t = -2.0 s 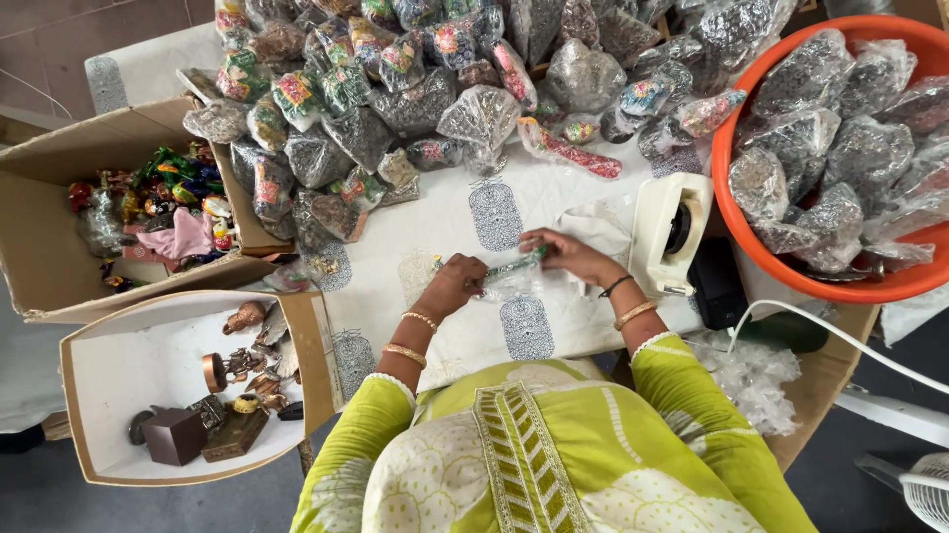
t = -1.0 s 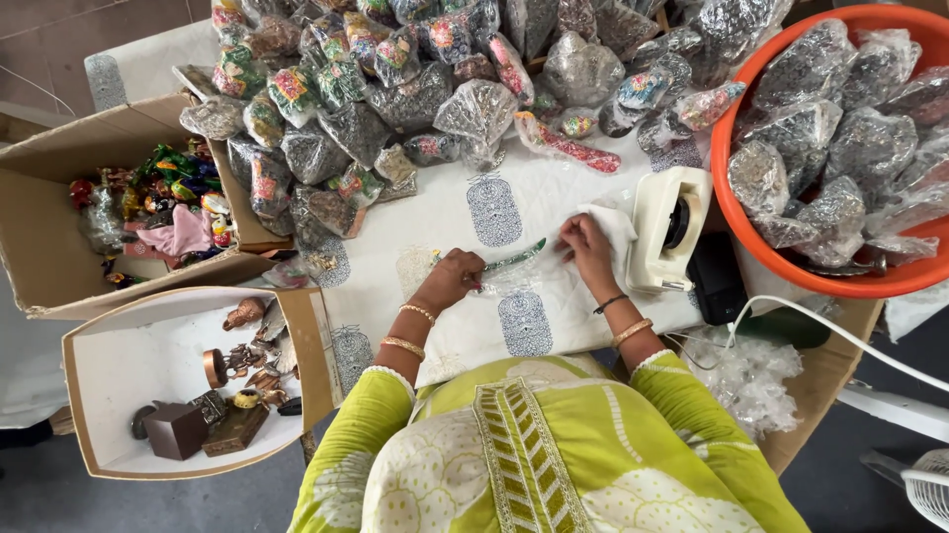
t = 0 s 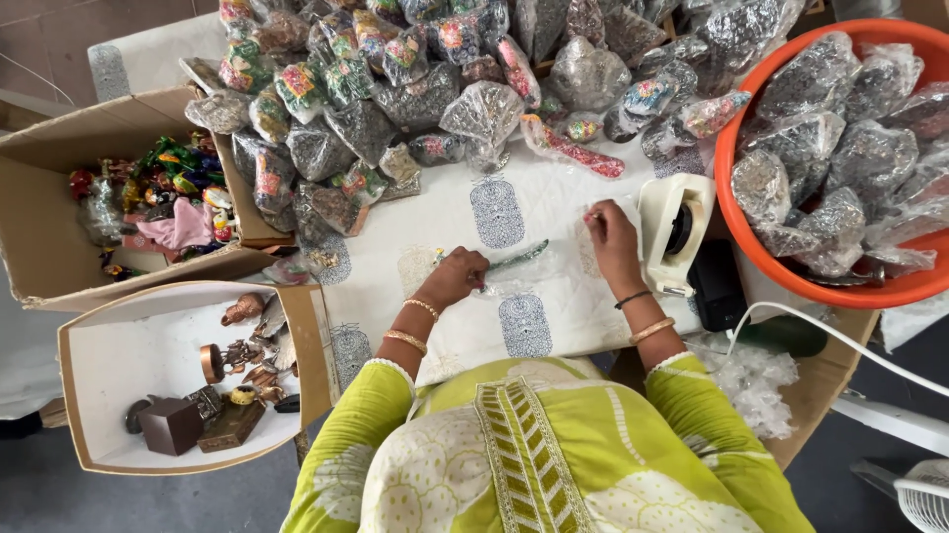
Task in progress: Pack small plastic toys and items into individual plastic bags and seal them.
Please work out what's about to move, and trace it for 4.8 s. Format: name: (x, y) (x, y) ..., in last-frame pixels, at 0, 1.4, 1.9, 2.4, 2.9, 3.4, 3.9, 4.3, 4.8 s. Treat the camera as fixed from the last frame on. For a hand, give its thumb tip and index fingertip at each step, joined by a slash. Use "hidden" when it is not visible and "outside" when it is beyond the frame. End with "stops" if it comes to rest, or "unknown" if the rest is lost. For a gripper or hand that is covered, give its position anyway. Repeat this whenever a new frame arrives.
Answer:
clear plastic bag: (522, 275) (509, 268) (506, 259) (510, 255) (509, 260) (502, 261) (504, 262) (510, 261) (513, 261)
left hand: (478, 285)/(479, 277) (477, 278)/(481, 275) (484, 301)/(487, 269) (490, 294)/(493, 270) (483, 289)/(491, 273) (485, 288)/(493, 270) (501, 285)/(493, 264) (500, 280)/(500, 270) (504, 276)/(504, 266)
right hand: (591, 215)/(597, 214) (493, 294)/(490, 283) (498, 278)/(494, 267) (499, 277)/(496, 262) (524, 278)/(523, 267) (515, 262)/(518, 252) (512, 248)/(511, 244) (534, 276)/(525, 262) (531, 256)/(527, 249)

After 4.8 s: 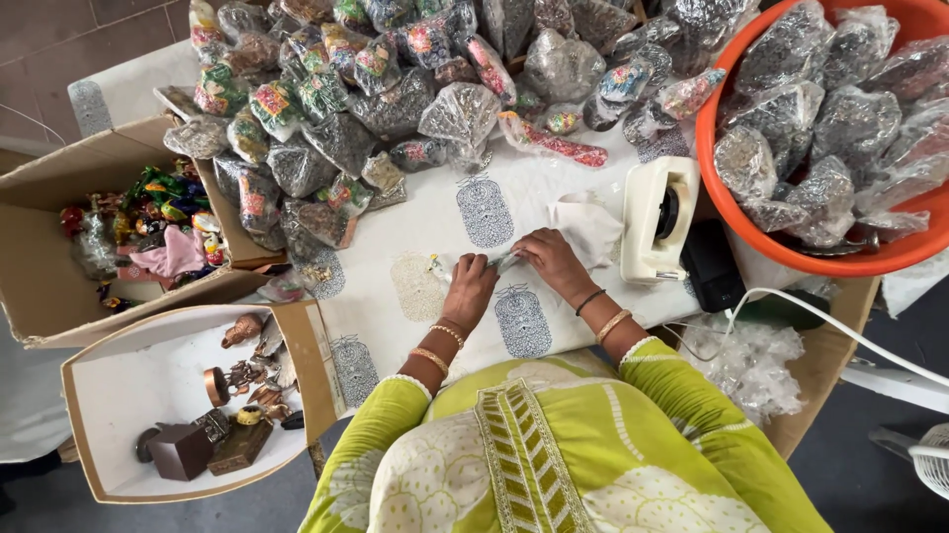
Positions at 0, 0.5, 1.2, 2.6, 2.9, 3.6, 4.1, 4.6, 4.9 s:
right hand: (520, 256)/(515, 250) (509, 239)/(511, 229) (528, 239)/(530, 233) (505, 258)/(505, 230) (503, 255)/(508, 247) (515, 268)/(506, 253) (508, 258)/(513, 249) stops

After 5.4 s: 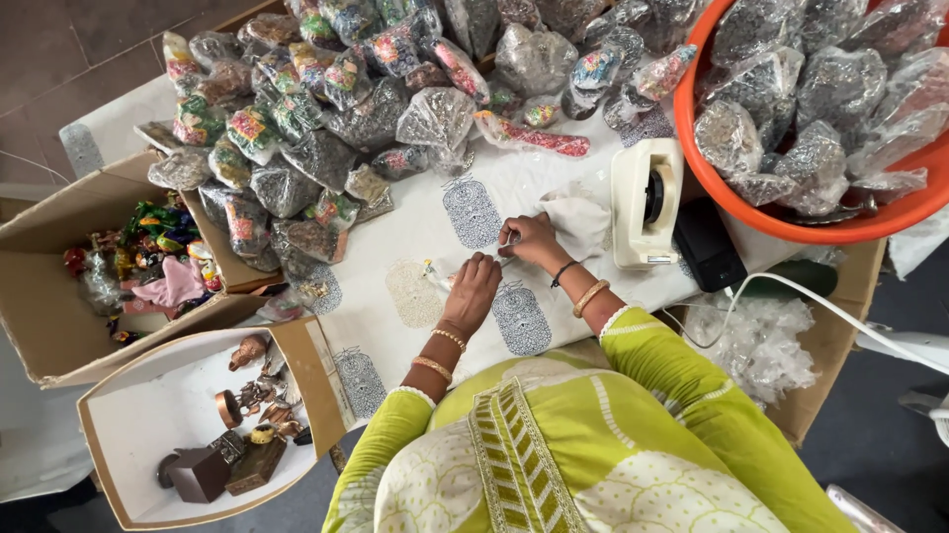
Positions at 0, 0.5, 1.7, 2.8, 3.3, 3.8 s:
right hand: (498, 257)/(503, 244) (505, 237)/(507, 232) (545, 237)/(533, 225) (689, 253)/(696, 238) (662, 244)/(667, 243) (672, 257)/(672, 253)

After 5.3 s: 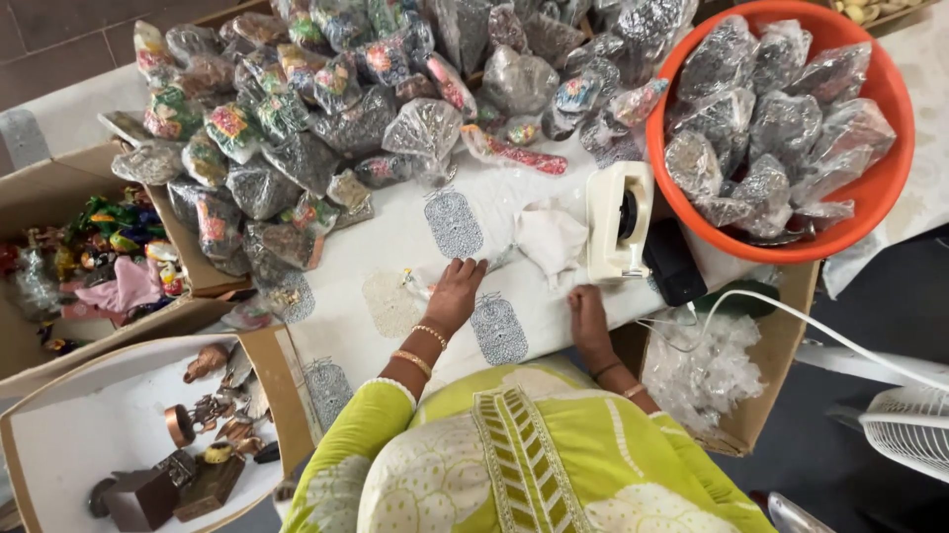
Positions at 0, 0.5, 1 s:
piece of clear tape: (571, 292) (483, 253) (479, 256)
right hand: (576, 293)/(577, 295) (488, 252)/(492, 250) (489, 257)/(490, 252)

